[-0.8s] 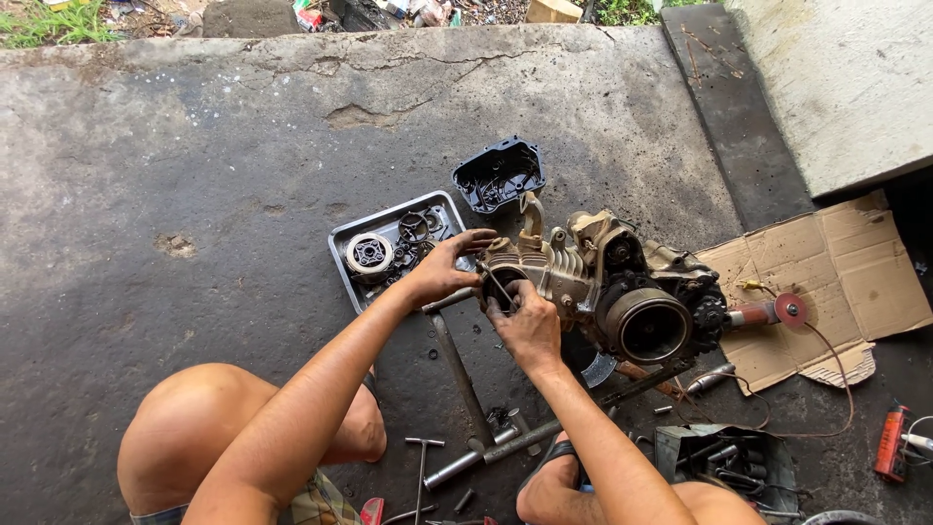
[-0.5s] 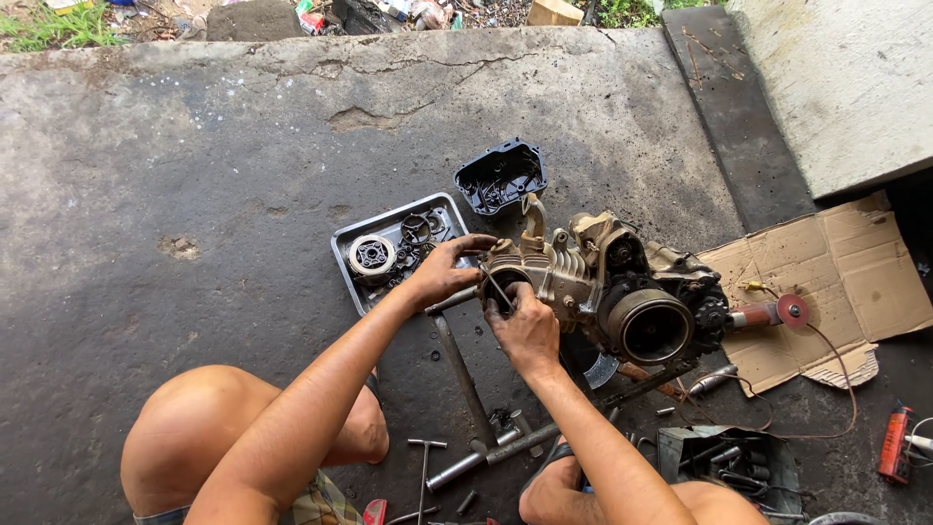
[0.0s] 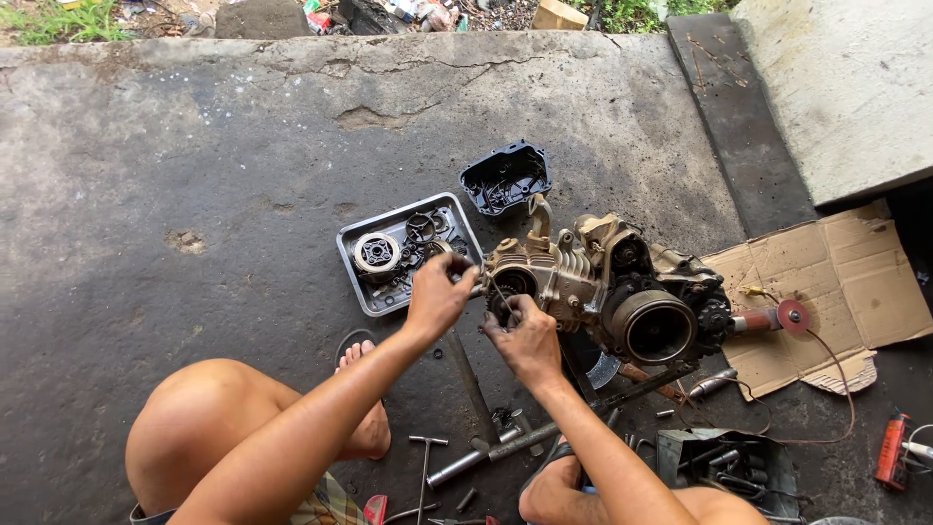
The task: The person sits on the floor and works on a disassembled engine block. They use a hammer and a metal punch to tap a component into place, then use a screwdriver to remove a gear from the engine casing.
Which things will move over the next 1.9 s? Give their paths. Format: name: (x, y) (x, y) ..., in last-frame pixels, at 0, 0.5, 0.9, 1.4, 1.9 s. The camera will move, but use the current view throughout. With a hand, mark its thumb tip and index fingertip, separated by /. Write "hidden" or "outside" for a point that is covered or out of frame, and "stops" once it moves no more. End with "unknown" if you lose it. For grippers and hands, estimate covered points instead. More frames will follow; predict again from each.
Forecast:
dark round toothed gear: (524, 320) (543, 360) (556, 364) (557, 358) (462, 264)
small open-end metal wrench: (500, 293) (587, 348) (600, 347) (604, 339) (597, 327)
left hand: (476, 273)/(473, 267) (516, 355)/(523, 359) (526, 357)/(536, 363) (518, 363)/(536, 349) (451, 268)/(453, 264)
right hand: (490, 313)/(505, 309) (572, 368)/(567, 366) (592, 371)/(583, 376) (591, 365)/(583, 359) (585, 349)/(572, 347)

